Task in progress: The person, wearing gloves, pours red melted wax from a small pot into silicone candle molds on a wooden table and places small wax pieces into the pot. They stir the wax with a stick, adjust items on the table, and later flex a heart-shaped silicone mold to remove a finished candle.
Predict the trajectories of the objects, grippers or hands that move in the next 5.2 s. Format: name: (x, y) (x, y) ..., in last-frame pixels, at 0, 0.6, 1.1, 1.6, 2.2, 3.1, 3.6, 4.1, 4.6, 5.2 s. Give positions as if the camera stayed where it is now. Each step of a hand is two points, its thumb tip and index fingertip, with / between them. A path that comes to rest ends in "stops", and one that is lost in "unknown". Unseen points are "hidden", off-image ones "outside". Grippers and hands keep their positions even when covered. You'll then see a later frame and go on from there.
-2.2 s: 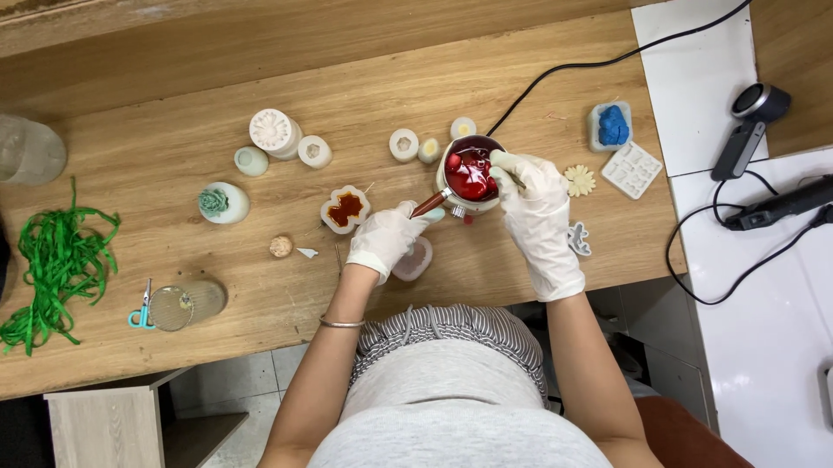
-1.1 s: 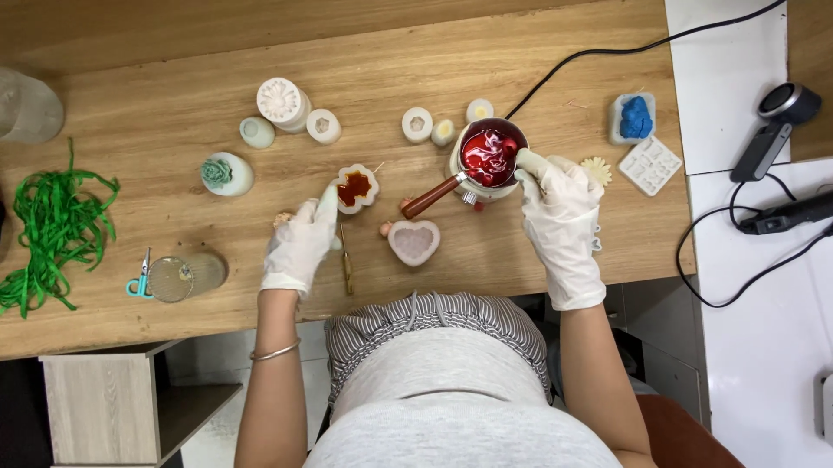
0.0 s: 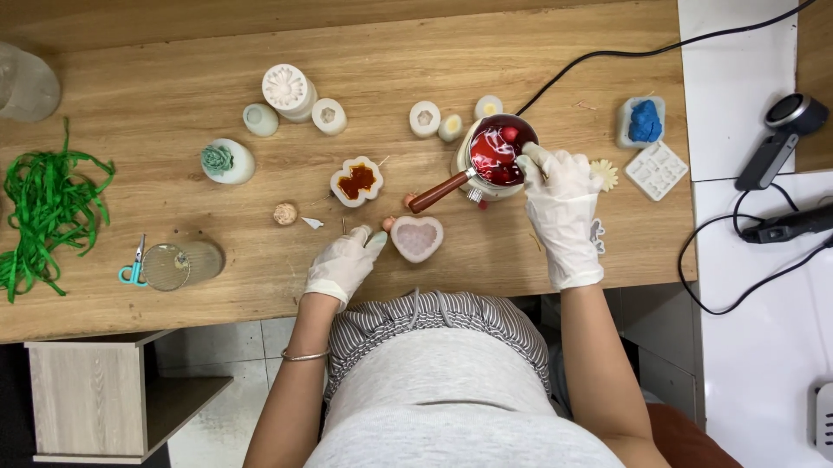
gold stirring stick: (534, 166) (544, 192) (546, 192) (548, 201) (547, 202) (522, 144) (532, 149) (542, 155) (552, 160) (511, 202)
small pink wax flower: (388, 224) (381, 230) (395, 200) (388, 194) (376, 188) (373, 197) hidden hidden hidden (369, 223)
left hand: (382, 236)/(367, 232) (393, 227)/(387, 220) (399, 212)/(397, 182) (397, 201)/(384, 184) (396, 205)/(380, 178) (359, 183)/(385, 177) (388, 213)/(384, 205) (396, 213)/(389, 203) (389, 220)/(395, 207) (379, 245)/(358, 211)
right hand: (524, 161)/(527, 150) (531, 193)/(537, 179) (538, 195)/(541, 178) (536, 201)/(540, 182) (534, 202)/(538, 185) (516, 164)/(517, 149) (496, 175)/(498, 163) (504, 167)/(495, 147) (533, 157)/(535, 144) (531, 243)/(552, 210)

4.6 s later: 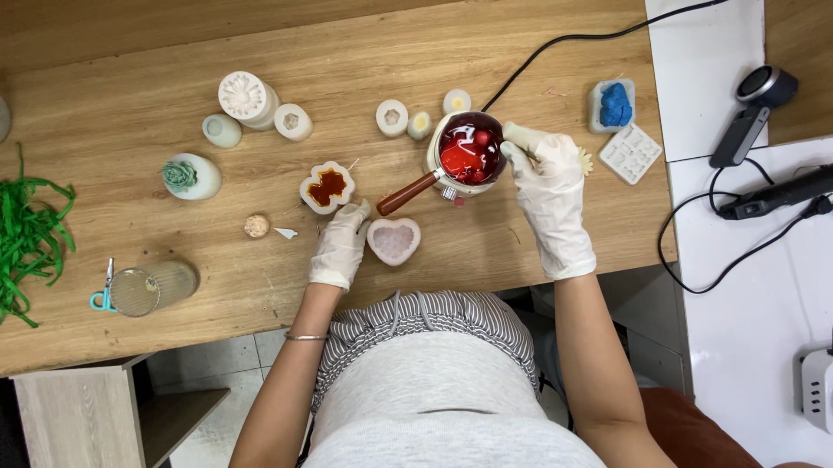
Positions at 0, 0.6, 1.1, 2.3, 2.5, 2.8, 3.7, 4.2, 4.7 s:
gold stirring stick: (521, 152) (483, 194) stops
small white pointed scrap: (286, 233) (286, 233) (286, 233) (267, 241) (266, 238) (306, 272) hidden hidden hidden
crumpled white and yellow paper scrap: hidden (553, 198) (552, 172) (549, 198) stops
left hand: (365, 223)/(370, 210) (356, 249)/(332, 217) (368, 256)/(350, 225) (366, 297)/(350, 299) (363, 299)/(352, 305) (356, 294)/(346, 294) (446, 241)/(438, 201) (443, 240)/(438, 206) (460, 244)/(441, 210)
right hand: (500, 151)/(500, 138) (508, 237)/(526, 202) (556, 202)/(563, 178) (265, 256)/(274, 242) (279, 243)/(280, 236) (316, 281)/(313, 267) (458, 206)/(457, 207) (451, 206)/(451, 207) (452, 213)/(449, 212)

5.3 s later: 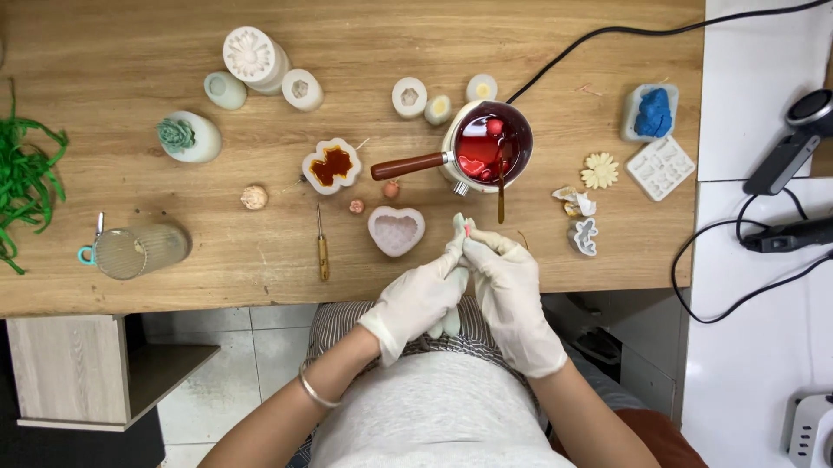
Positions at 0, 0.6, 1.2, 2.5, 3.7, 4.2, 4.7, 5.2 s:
pale pink heart-shaped silicone mold: (396, 230) (396, 230) (396, 230) (402, 254) (579, 288) (609, 319) (477, 297) (483, 295)
small white pointed scrap: (467, 226) (500, 144) hidden (492, 222) stops
left hand: (463, 274)/(462, 224) (450, 174)/(459, 156) (339, 229)/(349, 217) (371, 235)/(399, 227) (356, 281)/(366, 272) (398, 293)/(419, 269) (458, 281)/(467, 269) (446, 294)/(469, 252)
right hand: (472, 240)/(467, 232) (510, 151)/(519, 136) (513, 220)/(521, 211) (429, 249)/(415, 239) (609, 287)/(599, 303) (656, 329)/(657, 320) (527, 300)/(524, 288) (517, 289)/(505, 267)

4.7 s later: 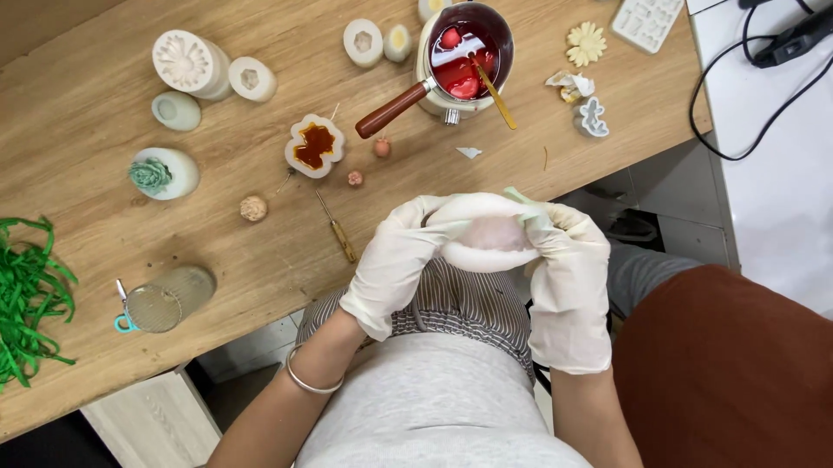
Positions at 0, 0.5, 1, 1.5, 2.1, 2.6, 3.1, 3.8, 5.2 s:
gold stirring stick: (497, 100) (497, 100) (497, 100) (497, 100) (497, 100) (497, 100) (505, 69) (493, 48) hidden
pale pink heart-shaped silicone mold: (484, 233) (486, 231) (466, 249) (406, 219) (379, 232) (423, 202) (385, 200) (397, 193) (397, 203)
left hand: (456, 220)/(463, 205) (447, 236)/(457, 186) (444, 237)/(458, 248) (393, 220)/(406, 206) (393, 248)/(391, 236) (404, 199)/(386, 184) (373, 198)/(357, 178) (384, 195)/(371, 180) (334, 226)/(331, 222)
right hand: (534, 215)/(527, 205) (521, 211)/(502, 193) (492, 189)/(479, 190) (421, 214)/(446, 164) (415, 206)/(415, 173) (437, 212)/(449, 166) (496, 79)/(507, 62) (492, 42)/(488, 43) (493, 49)/(507, 66)

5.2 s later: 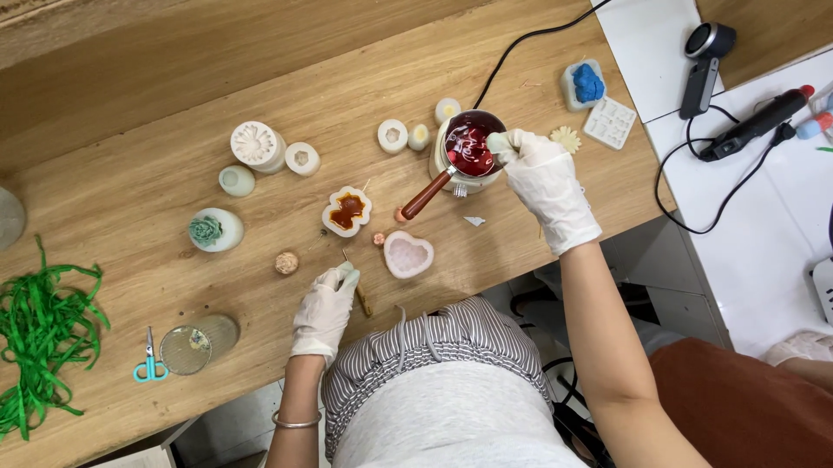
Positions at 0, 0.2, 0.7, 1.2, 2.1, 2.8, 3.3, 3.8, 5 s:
right hand: (492, 137)/(501, 149) (488, 142)/(496, 151) (486, 133)/(495, 140) (492, 138)/(500, 148) (493, 132)/(499, 147) (494, 132)/(497, 143) (488, 129)/(489, 137) (508, 125)/(507, 134) (490, 121)/(497, 135)

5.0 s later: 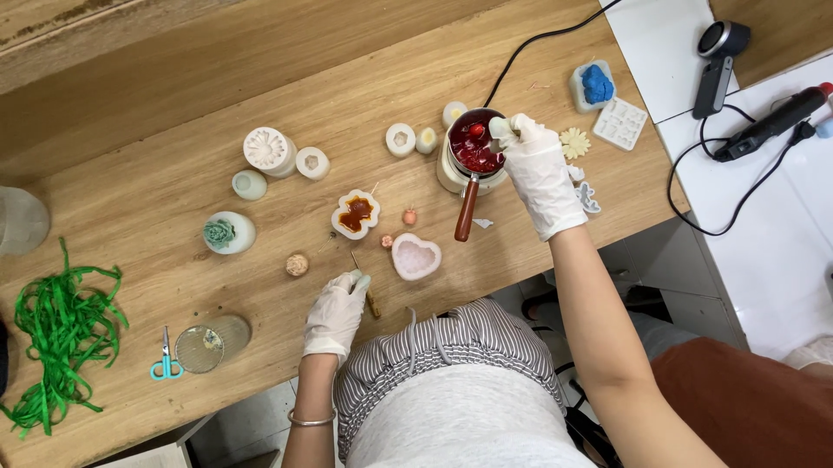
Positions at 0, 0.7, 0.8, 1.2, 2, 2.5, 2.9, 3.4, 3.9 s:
gold stirring stick: (505, 138) (497, 135) (497, 138) (498, 139) (498, 140) (503, 133) (510, 132) (520, 131) (529, 129)
left hand: (365, 281)/(358, 277) (363, 284)/(359, 281) (363, 285)/(357, 282) (363, 285)/(358, 281) (367, 289)/(361, 286) (373, 286)/(364, 285) (383, 284)/(374, 283) (404, 284)/(393, 286) (415, 287)/(402, 287)
right hand: (491, 124)/(499, 138) (485, 128)/(495, 140) (486, 126)/(497, 139) (485, 125)/(500, 140) (485, 123)/(498, 134) (485, 118)/(499, 133) (478, 129)/(491, 137) (481, 133)/(490, 140) (515, 119)/(510, 120)

